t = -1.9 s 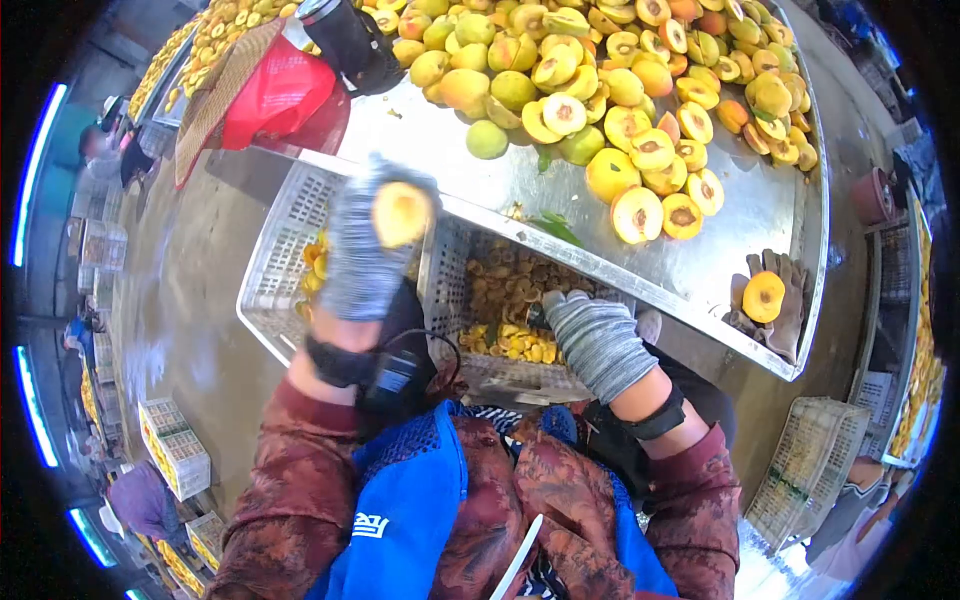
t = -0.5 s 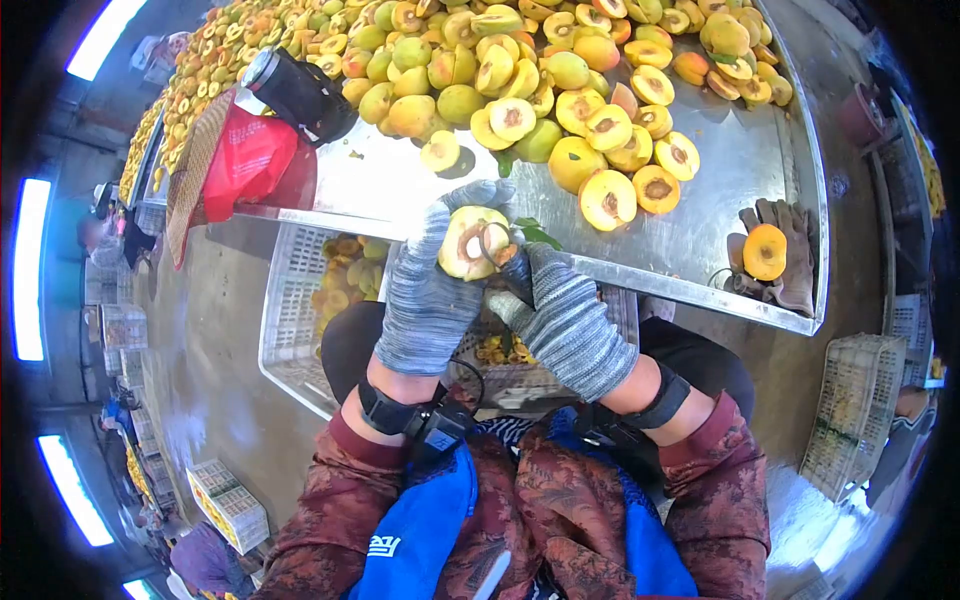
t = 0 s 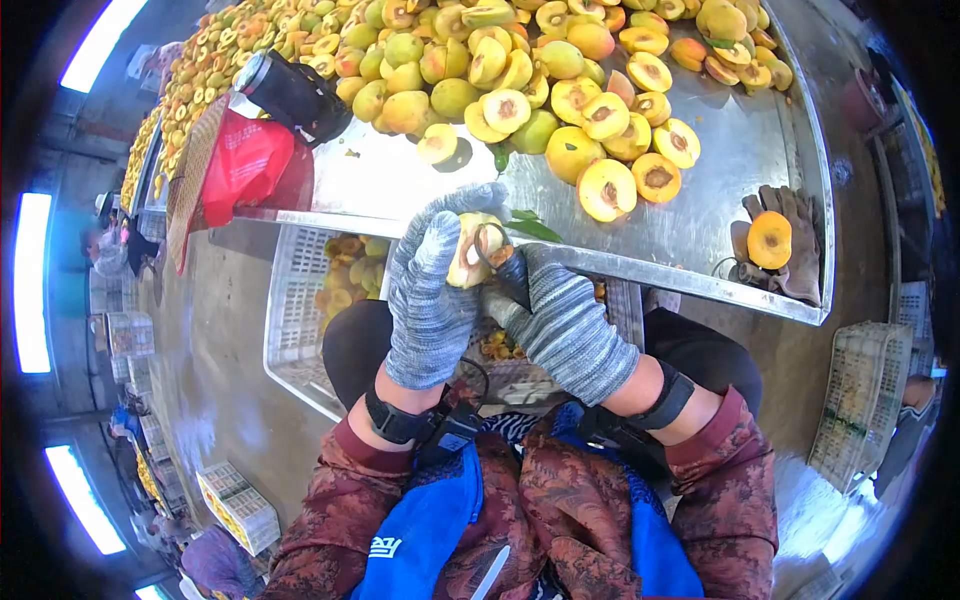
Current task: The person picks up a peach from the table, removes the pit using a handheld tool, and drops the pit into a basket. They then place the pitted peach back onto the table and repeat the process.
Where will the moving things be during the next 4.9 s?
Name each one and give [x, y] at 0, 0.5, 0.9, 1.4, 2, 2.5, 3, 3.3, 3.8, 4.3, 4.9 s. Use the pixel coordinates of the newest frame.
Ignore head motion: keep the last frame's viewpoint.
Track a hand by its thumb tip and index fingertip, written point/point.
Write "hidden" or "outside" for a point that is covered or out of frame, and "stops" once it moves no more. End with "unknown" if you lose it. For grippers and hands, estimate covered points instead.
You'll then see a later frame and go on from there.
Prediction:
pitting tool with black taped handle: [509, 268] [505, 292] [504, 302] [500, 328] [504, 331] [505, 333] [504, 330] [507, 331] [511, 325] [494, 321] [467, 312]
green-skinned pale peach half: [474, 249] [483, 269] [483, 278] [500, 282] [483, 288] [469, 292] [504, 292] [504, 292] [505, 292] [481, 282] [456, 272]
peach pit: [477, 249] [483, 269] [482, 281] hidden hidden hidden hidden hidden hidden hidden hidden
left hand: [495, 243]/[480, 197] [439, 246]/[483, 230] [479, 256]/[485, 244] [480, 264]/[500, 247] [495, 265]/[505, 258] [502, 265]/[511, 259] [499, 254]/[520, 260] [518, 257]/[527, 266] [534, 262]/[535, 255] [486, 237]/[506, 250] [469, 226]/[486, 242]
right hand: [491, 297]/[510, 262] [488, 320]/[507, 242] [487, 330]/[502, 259] [480, 362]/[494, 300] [479, 374]/[487, 311] [480, 366]/[487, 311] [486, 375]/[493, 311] [478, 366]/[480, 320] [482, 374]/[478, 347] [462, 364]/[462, 337] [441, 352]/[457, 357]

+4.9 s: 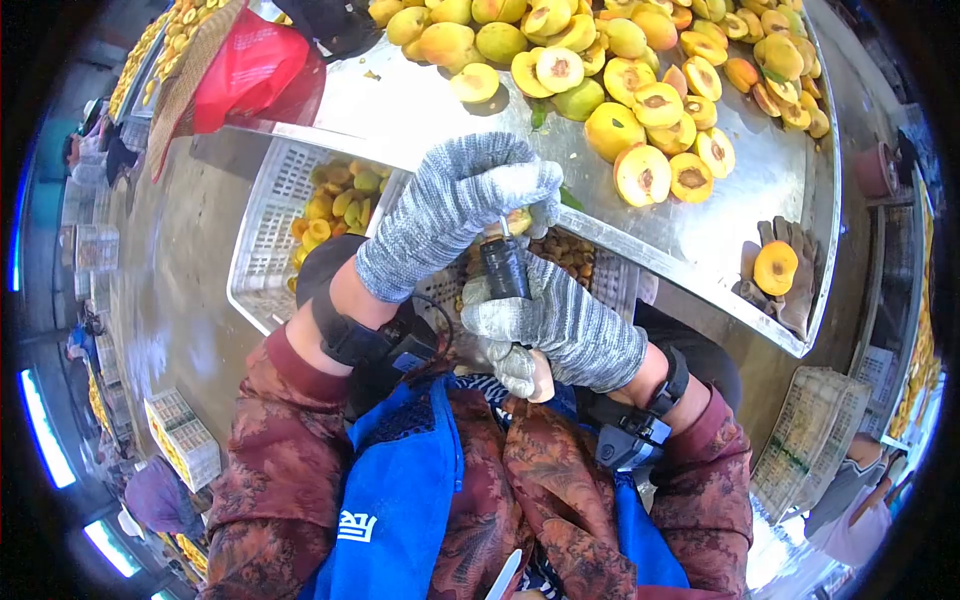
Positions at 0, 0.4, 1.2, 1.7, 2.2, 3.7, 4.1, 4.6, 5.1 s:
pitting tool with black taped handle: [506, 270] [519, 269] [511, 275] [521, 289] [525, 253] [535, 265] [532, 273] [533, 279] [543, 286]
green-skinned pale peach half: [513, 222] [525, 218] [500, 187] hidden hidden hidden hidden hidden hidden
yellow-orange peach half: [474, 82] [474, 82] [474, 82] [474, 82] [489, 97] [527, 227] [560, 240] [567, 243] [575, 246]
peach pit: hidden [506, 223] [495, 247] hidden hidden hidden hidden hidden hidden
left hand: [538, 175]/[541, 197] [528, 155]/[551, 201] [515, 167]/[504, 142] [356, 102]/[342, 83] [503, 97]/[490, 71] [544, 191]/[539, 182] [576, 184]/[593, 207] [592, 189]/[596, 221] [607, 213]/[598, 233]
right hand: [472, 311]/[482, 319] [495, 319]/[490, 322] [492, 301]/[510, 251] [548, 292]/[543, 274] [522, 282]/[534, 246] [517, 297]/[552, 210] [507, 311]/[532, 234] [507, 320]/[531, 242] [508, 328]/[503, 290]

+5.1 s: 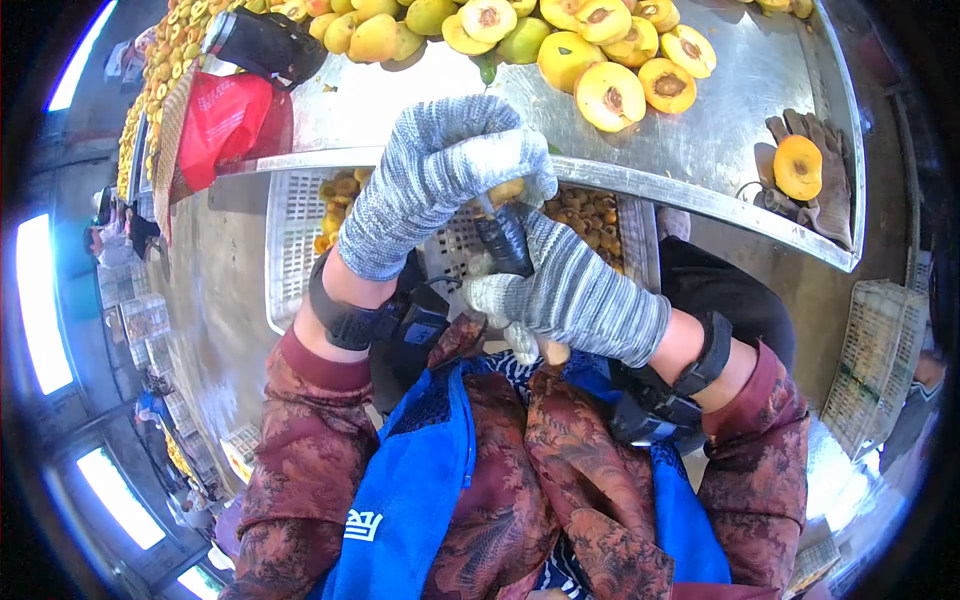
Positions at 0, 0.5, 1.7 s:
yellow-orange peach half: [506, 190] [465, 169] hidden
large yellow peach half: [610, 97] [610, 97] [634, 118]
left hand: [515, 143]/[531, 168] [457, 108]/[513, 135] [633, 129]/[623, 77]
right hand: [469, 296]/[468, 258] [470, 320]/[471, 303] [523, 306]/[518, 290]

